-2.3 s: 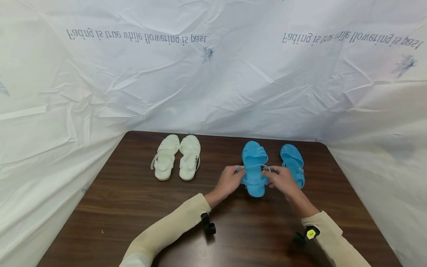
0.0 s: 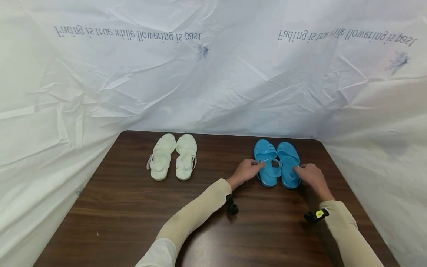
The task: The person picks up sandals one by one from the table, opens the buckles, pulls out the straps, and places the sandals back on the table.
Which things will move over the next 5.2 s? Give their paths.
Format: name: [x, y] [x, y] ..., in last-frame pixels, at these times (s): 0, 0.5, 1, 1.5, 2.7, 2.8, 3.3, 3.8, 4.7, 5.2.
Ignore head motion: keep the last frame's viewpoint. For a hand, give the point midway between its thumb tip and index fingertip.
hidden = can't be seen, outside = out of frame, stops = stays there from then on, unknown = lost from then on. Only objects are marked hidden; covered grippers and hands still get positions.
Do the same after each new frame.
blue sandal: [289, 165] [289, 165] [291, 164] [295, 157] [237, 168] [235, 170] [226, 183] [222, 194] [218, 200] [219, 200]
left hand: [264, 165] [256, 165] [241, 164] [236, 166] [237, 171] [234, 173] [223, 182] [218, 193] [216, 198] [233, 205]
right hand: [301, 174] [305, 175] [310, 172] [317, 164] [253, 174] [250, 176] [240, 190] [233, 200] [228, 206] [231, 211]

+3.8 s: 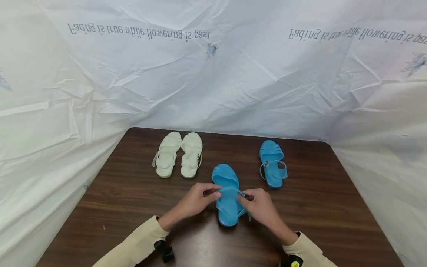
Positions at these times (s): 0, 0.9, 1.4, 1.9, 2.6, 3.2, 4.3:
left hand: [223, 193] [221, 198] [238, 205] [234, 211] stops
right hand: [238, 200] [233, 206] [235, 211] [235, 213] [235, 213] [234, 210] [235, 214]

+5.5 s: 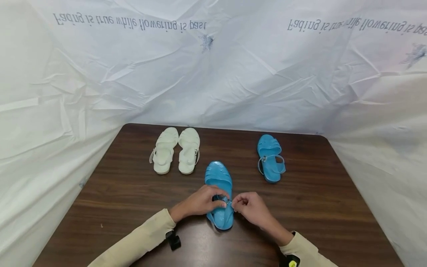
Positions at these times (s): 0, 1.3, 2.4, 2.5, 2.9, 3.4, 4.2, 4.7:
left hand: [231, 205] [231, 205] [231, 207] [232, 207] [229, 203] [228, 203] [232, 202] [229, 194]

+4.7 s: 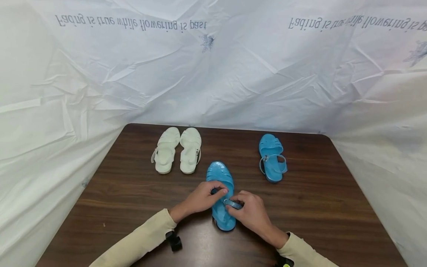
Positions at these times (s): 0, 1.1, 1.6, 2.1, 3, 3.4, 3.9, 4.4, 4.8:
left hand: [230, 194] [229, 192] [229, 192] [228, 194] [226, 197] [220, 194] [229, 203] [228, 201] [226, 200]

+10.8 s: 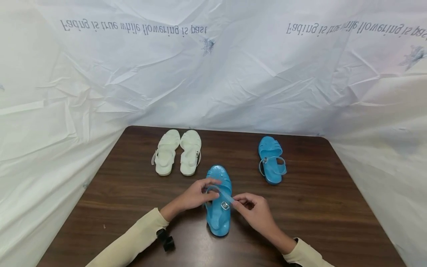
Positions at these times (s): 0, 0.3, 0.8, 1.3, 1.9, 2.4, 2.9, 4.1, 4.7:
blue sandal: [219, 201] [219, 201] [218, 201] [219, 201] [219, 200] [222, 194] [226, 187] [269, 159] [289, 155]
left hand: [221, 190] [216, 196] [215, 201] [214, 203] [216, 206] [218, 201] [222, 194] [268, 170] [281, 160]
right hand: [234, 203] [240, 208] [239, 206] [228, 208] [228, 213] [234, 208] [238, 198] [285, 170] [306, 165]

